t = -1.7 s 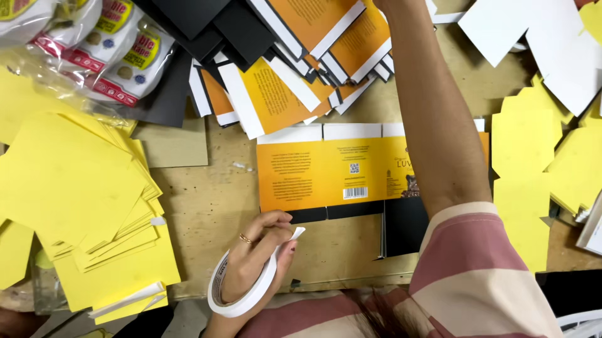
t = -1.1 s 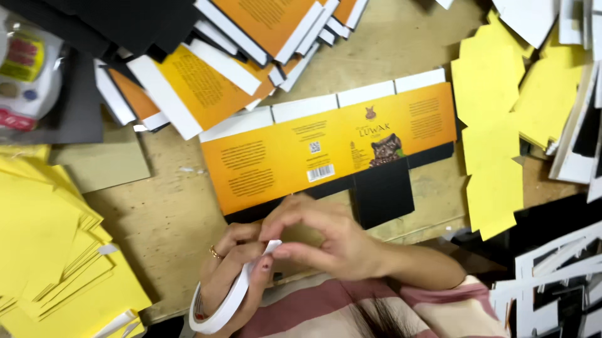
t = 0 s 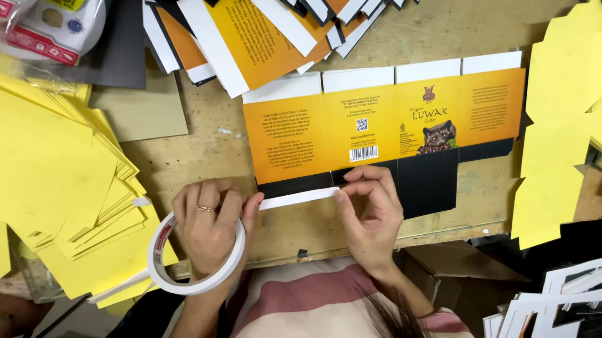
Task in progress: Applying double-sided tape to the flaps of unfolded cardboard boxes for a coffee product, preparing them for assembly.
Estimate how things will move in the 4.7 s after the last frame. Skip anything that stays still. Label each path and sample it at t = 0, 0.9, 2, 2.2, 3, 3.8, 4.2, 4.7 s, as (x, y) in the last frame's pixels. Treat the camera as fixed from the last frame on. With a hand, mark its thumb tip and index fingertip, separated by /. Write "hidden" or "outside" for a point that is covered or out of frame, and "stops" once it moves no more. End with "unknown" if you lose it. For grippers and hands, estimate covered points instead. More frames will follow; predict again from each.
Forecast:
white double-sided tape roll: (197, 250) (192, 238) (263, 269) (277, 254) (271, 219) (275, 218) (310, 287) (352, 272)
left hand: (257, 189)/(241, 203) (264, 183)/(237, 196) (316, 258)/(325, 237) (234, 289)/(274, 174) (335, 173)/(312, 186) (341, 173)/(315, 187) (407, 309)/(383, 295) (412, 256)/(394, 253)
right hand: (339, 192)/(341, 193) (304, 177)/(332, 156) (340, 246)/(338, 244) (372, 240)/(371, 238) (402, 165)/(404, 172) (341, 171)/(382, 135) (345, 172)/(386, 134) (433, 243)/(429, 232)

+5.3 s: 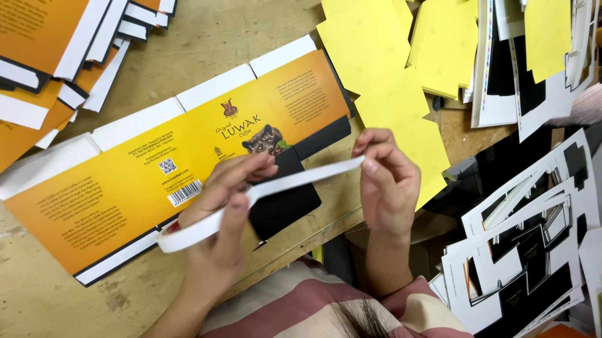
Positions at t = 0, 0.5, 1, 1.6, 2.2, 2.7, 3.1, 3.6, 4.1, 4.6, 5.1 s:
white double-sided tape roll: (202, 223) (220, 209) (224, 209) (247, 210) (321, 291) (206, 312) outside outside outside outside (132, 302)
orange unfolded Luwak coffee box: (200, 155) (200, 155) (200, 155) (200, 155) (200, 155) (200, 155) (200, 158) (203, 156) (154, 12) (134, 7) (134, 7)
left hand: (226, 202)/(260, 158) (276, 156)/(262, 174) (273, 156)/(263, 174) (299, 164)/(285, 179) (373, 310)/(366, 289) (287, 271)/(262, 282) (235, 283)/(216, 290) (230, 281)/(213, 292) (223, 337)/(210, 334) (201, 288)/(210, 290) (196, 316)/(161, 228)
right hand: (364, 165)/(359, 163) (349, 122)/(349, 126) (347, 117)/(363, 120) (295, 145)/(327, 108) (295, 142)/(320, 107) (294, 137)/(264, 56) (287, 140)/(267, 60) (292, 127)/(282, 57) (331, 59)/(310, 36) (263, 180)/(261, 141) (291, 233)/(293, 231)

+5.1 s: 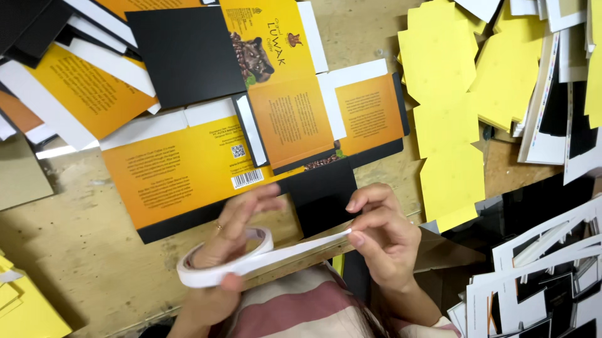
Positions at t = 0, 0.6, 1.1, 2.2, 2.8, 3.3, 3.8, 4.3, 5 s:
white double-sided tape roll: (224, 258) (204, 216) (210, 217) (218, 214) (231, 255) (202, 280) (143, 313) (133, 309) (177, 308)
orange unfolded Luwak coffee box: (259, 9) (259, 9) (259, 9) (259, 9) (256, 7) outside (218, 2) (134, 9) (134, 9)
left hand: (271, 283)/(254, 200) (273, 165)/(253, 185) (270, 165)/(256, 181) (268, 163)/(259, 175) (284, 201)/(268, 213) (257, 225)/(245, 238) (194, 245)/(198, 244) (180, 242)/(192, 240) (229, 268)/(243, 263)
right hand: (348, 229)/(349, 228) (332, 148)/(336, 154) (329, 147)/(333, 152) (275, 161)/(310, 123) (302, 146)/(355, 97) (382, 120)/(396, 101) unknown

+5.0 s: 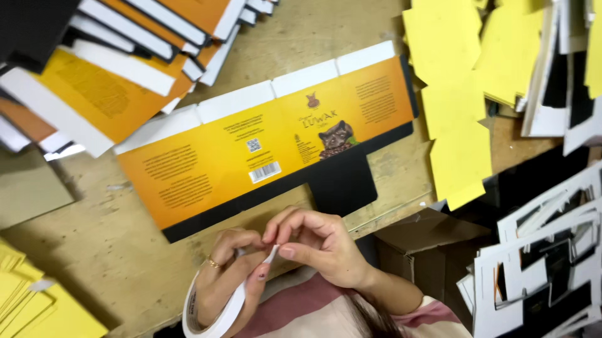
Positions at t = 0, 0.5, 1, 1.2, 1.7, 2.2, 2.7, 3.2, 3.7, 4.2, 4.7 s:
white double-sided tape roll: (214, 305) (158, 315) (98, 319) (98, 315) (89, 316) outside (163, 336) (186, 285) (196, 266) (195, 263) (219, 307)
left hand: (260, 262)/(270, 256) outside/(180, 257) (162, 234)/(144, 255) (159, 228)/(140, 252) (152, 229)/(139, 250) (232, 325)/(212, 328) (222, 287)/(229, 263) (235, 238)/(231, 196) (242, 194)/(225, 212) (240, 194)/(224, 212) (304, 278)/(288, 268)
right hand: (281, 251)/(282, 247) (265, 249)/(272, 247) (228, 208)/(234, 213) (229, 206)/(233, 210) (183, 216)/(188, 179) (173, 231)/(165, 188) (246, 271)/(243, 272) (313, 190)/(309, 192) (302, 172)/(303, 177) (255, 184)/(273, 150) (244, 191)/(273, 144)

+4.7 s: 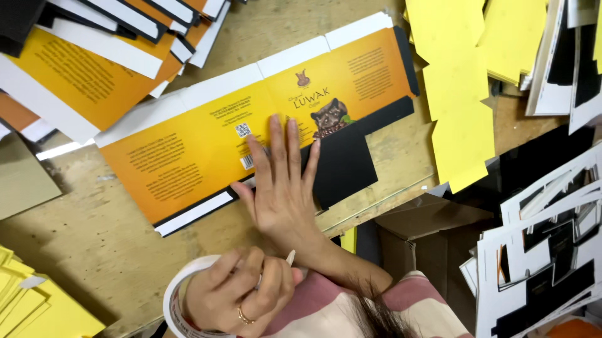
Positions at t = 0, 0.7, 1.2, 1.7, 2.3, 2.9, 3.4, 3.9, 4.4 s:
white double-sided tape roll: (207, 300) (309, 237) (313, 181) (321, 174) (323, 170) (340, 210) (284, 259) (265, 259) (262, 252)
orange unfolded Luwak coffee box: (276, 120) (276, 120) (276, 120) (276, 120) (276, 120) (276, 120) (292, 133) outside outside
left hand: (295, 269)/(279, 258) (353, 206)/(355, 190) (360, 136)/(359, 115) (365, 118)/(342, 129) (360, 118)/(345, 126) (409, 189)/(394, 194) (349, 228)/(347, 229) (319, 211)/(315, 213) (316, 208)/(314, 213)
right hand: (234, 181)/(261, 131) (376, 195)/(372, 196) (431, 109)/(429, 116) (414, 101)/(412, 108) (359, 119)/(391, 79) (352, 88)/(365, 19) (382, 63)/(387, 56) (327, 29)/(325, 22) (328, 205)/(324, 207)

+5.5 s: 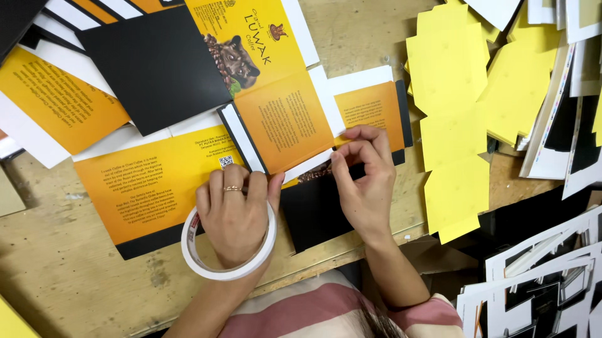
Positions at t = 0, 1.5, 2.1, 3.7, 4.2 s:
white double-sided tape roll: (228, 238) (238, 229) (214, 270) (135, 318) (165, 322)
orange unfolded Luwak coffee box: (235, 8) (235, 8) outside outside outside
left hand: (283, 171)/(257, 192) (276, 166)/(265, 177) (280, 220)/(277, 218) (194, 258)/(198, 256) (234, 283)/(236, 279)
right hand: (334, 153)/(335, 159) (284, 159)/(321, 117) (297, 119)/(330, 78) (68, 9)/(70, 6) (236, 281)/(235, 271)

